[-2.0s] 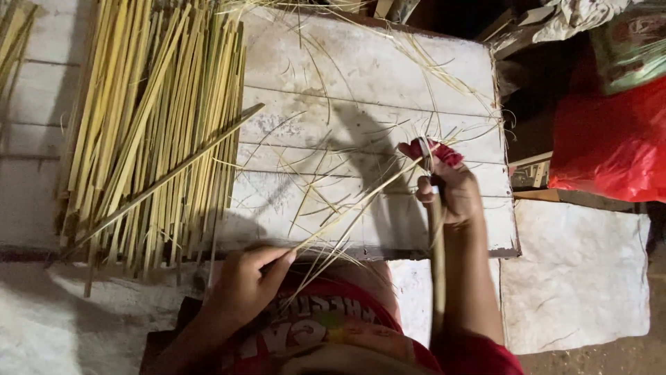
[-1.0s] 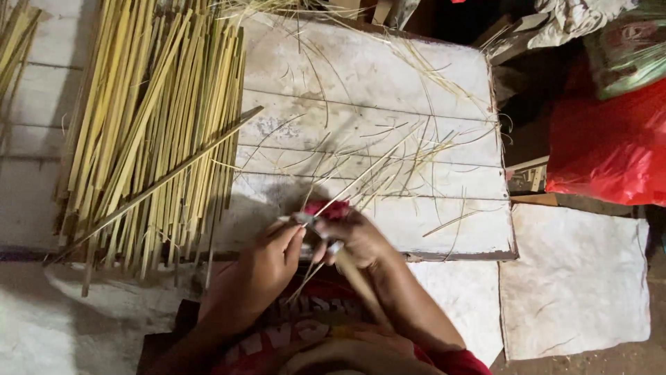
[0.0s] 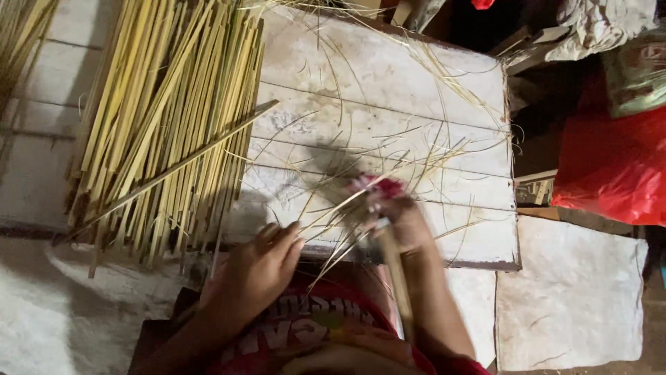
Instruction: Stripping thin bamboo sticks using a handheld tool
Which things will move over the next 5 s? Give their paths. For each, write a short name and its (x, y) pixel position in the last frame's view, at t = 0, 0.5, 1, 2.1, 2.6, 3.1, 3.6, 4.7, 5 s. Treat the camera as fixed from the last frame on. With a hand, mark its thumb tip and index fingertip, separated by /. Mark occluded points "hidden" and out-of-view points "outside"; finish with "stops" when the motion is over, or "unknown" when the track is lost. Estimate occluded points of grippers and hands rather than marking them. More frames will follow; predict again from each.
knife with long wooden handle: (391, 255) (355, 274) (409, 241) (322, 187) (199, 167) (311, 202) (380, 255) (356, 272) (446, 231)
thin bamboo stick: (349, 200) (334, 207) (335, 206) (173, 108) (0, 98) hidden hidden hidden hidden
thin bamboo stick: (172, 170) (172, 170) (172, 170) (172, 170) (172, 170) (174, 171) (292, 166) (357, 181) (361, 190)
left hand: (297, 243)/(299, 230) (305, 233)/(306, 230) (287, 246)/(291, 240) (109, 228)/(119, 219) outside (133, 181)/(118, 166) (222, 227)/(225, 220) (301, 242)/(303, 237) (294, 251)/(302, 236)
right hand: (368, 197)/(354, 184) (335, 219)/(329, 218) (392, 180)/(379, 168) (277, 104)/(257, 89) (62, 87)/(79, 69) (265, 135)/(249, 117) (366, 187)/(347, 163) (330, 227)/(317, 216) (431, 157)/(421, 133)

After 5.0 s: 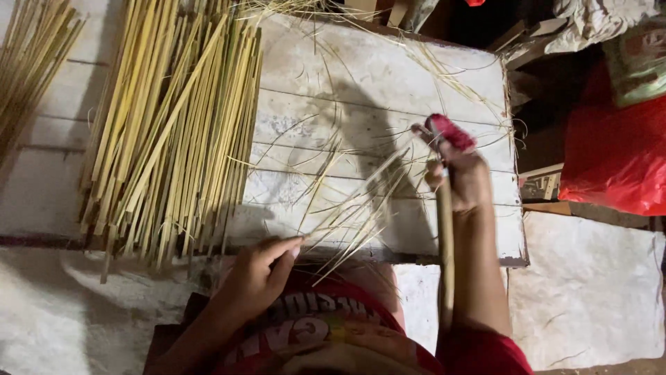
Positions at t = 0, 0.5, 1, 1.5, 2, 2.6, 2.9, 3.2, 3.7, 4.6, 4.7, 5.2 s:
knife with long wooden handle: (445, 227) (441, 230) (444, 239) (428, 245) (381, 263) (403, 248) (351, 272) (434, 239) (406, 249) (366, 263) (385, 253) (370, 265)
thin bamboo stick: (359, 190) (349, 201) (349, 207) (353, 207) (351, 193) (350, 196) (354, 187) (349, 198) (347, 195) (331, 192) (330, 197) (323, 202)
left hand: (294, 252)/(302, 237) (283, 257)/(292, 248) (285, 259)/(292, 252) (297, 254)/(300, 248) (296, 243)/(297, 237) (289, 246)/(292, 241) (294, 235)/(298, 234) (284, 250)/(285, 246) (287, 245)/(288, 245) (283, 229)/(285, 231) (278, 238)/(279, 238) (278, 240)/(280, 234)
right hand: (427, 154)/(417, 130) (424, 150)/(410, 140) (430, 161)/(419, 145) (403, 176)/(391, 161) (351, 212)/(335, 193) (375, 191)/(362, 179) (320, 231)/(307, 215) (417, 161)/(403, 144) (377, 187)/(364, 177) (331, 211)/(315, 198) (355, 198)/(340, 185) (337, 209)/(319, 195)

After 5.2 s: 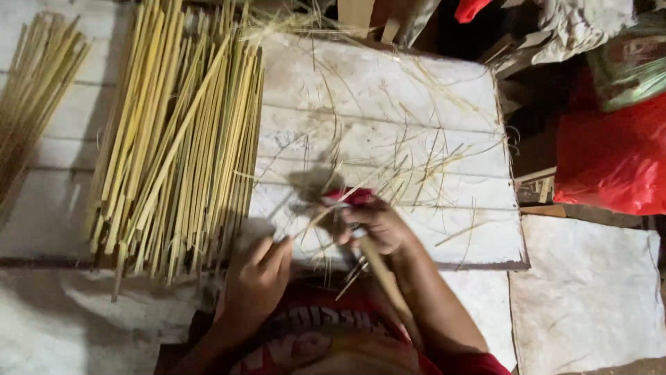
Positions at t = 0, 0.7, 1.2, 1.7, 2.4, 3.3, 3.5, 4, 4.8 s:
knife with long wooden handle: (379, 269) (386, 267) (371, 283) (405, 263) (465, 268) (413, 253) (439, 253) (395, 263) (432, 247)
thin bamboo stick: (331, 208) (327, 224) (330, 230) (334, 234) (386, 153) (341, 206) (378, 195) (356, 198) (356, 200)
left hand: (288, 247)/(289, 241) (303, 251)/(307, 245) (307, 252)/(311, 249) (312, 255)/(321, 248) (389, 152)/(394, 148) (314, 217)/(326, 204) (276, 225)/(283, 195) (313, 237)/(314, 232) (310, 244)/(313, 240)
right hand: (344, 214)/(325, 201) (353, 220)/(343, 212) (343, 231)/(339, 233) (385, 204)/(378, 197) (473, 203)/(464, 177) (408, 190)/(397, 180) (436, 187)/(425, 175) (368, 197)/(361, 195) (407, 172)/(392, 157)

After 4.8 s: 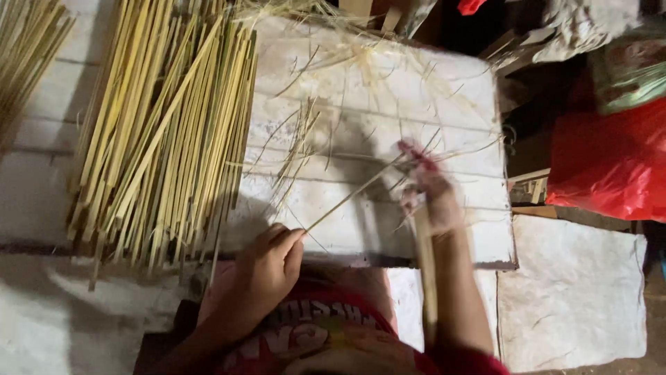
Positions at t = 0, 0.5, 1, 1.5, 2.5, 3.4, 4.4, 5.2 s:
knife with long wooden handle: (425, 248) (419, 252) (410, 261) (402, 265) (378, 276) (395, 262) (403, 267) (365, 287)
thin bamboo stick: (349, 198) (350, 198) (348, 199) (344, 206) (326, 230) (338, 218) (343, 213) (324, 227)
left hand: (301, 241)/(304, 237) (300, 245)/(295, 258) (300, 249)/(308, 233) (300, 249)/(309, 240) (306, 251)/(311, 244) (299, 253)/(295, 264) (294, 251)/(295, 247) (307, 249)/(308, 238)
right hand: (402, 171)/(387, 155) (392, 177)/(379, 163) (414, 177)/(376, 168) (378, 201)/(363, 184) (348, 226)/(342, 220) (375, 204)/(358, 188) (378, 205)/(366, 191) (340, 237)/(326, 220)

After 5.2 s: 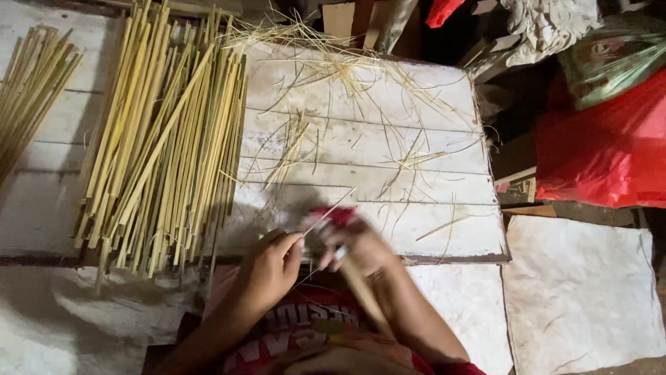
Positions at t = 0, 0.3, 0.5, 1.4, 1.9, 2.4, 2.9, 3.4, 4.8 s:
knife with long wooden handle: (356, 279) (406, 264) (356, 283) (416, 262) (408, 267) (405, 261) (393, 262) (351, 279) (351, 270)
thin bamboo stick: (314, 224) (313, 230) (321, 226) (288, 200) (316, 219) (327, 220) (340, 212) (329, 207) (313, 219)
left hand: (299, 245)/(299, 236) (295, 251)/(298, 244) (304, 245)/(306, 244) (289, 200)/(294, 194) (317, 226)/(321, 212) (293, 251)/(301, 240) (277, 270)/(284, 269) (291, 247)/(295, 243) (284, 252)/(284, 236)
right hand: (330, 232)/(316, 218) (380, 201)/(370, 180) (333, 238)/(321, 226) (428, 190)/(400, 172) (394, 197)/(376, 179) (387, 196)/(376, 184) (370, 205)/(362, 203) (321, 231)/(305, 221) (332, 218)/(323, 210)

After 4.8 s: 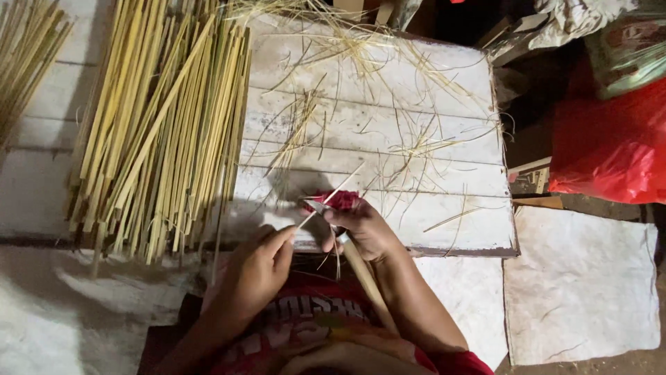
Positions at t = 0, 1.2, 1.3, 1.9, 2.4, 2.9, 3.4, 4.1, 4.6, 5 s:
knife with long wooden handle: (356, 262) (359, 219) (315, 196) (200, 168) (293, 195) (372, 243) (357, 263) (356, 268) (348, 276) (444, 224)
thin bamboo stick: (317, 208) (158, 132) (130, 109) outside (33, 104) stops
thin bamboo stick: (169, 102) (169, 102) (169, 102) (169, 102) (169, 102) (163, 75) (351, 178) (355, 185) stops
left hand: (286, 243)/(287, 226) (139, 178)/(143, 164) (115, 149)/(112, 138) (28, 110)/outside (126, 118)/(106, 107) (129, 133)/(125, 132) (295, 230)/(298, 224) (301, 237)/(303, 240) (299, 240)/(306, 231) (292, 248)/(302, 240)
right hand: (337, 209)/(327, 199) (334, 156)/(325, 140) (265, 119)/(254, 103) (76, 95)/(78, 79) (244, 139)/(228, 133) (352, 190)/(341, 175) (328, 212)/(314, 202) (327, 221)/(315, 215) (329, 228)/(320, 211) (424, 162)/(416, 143)

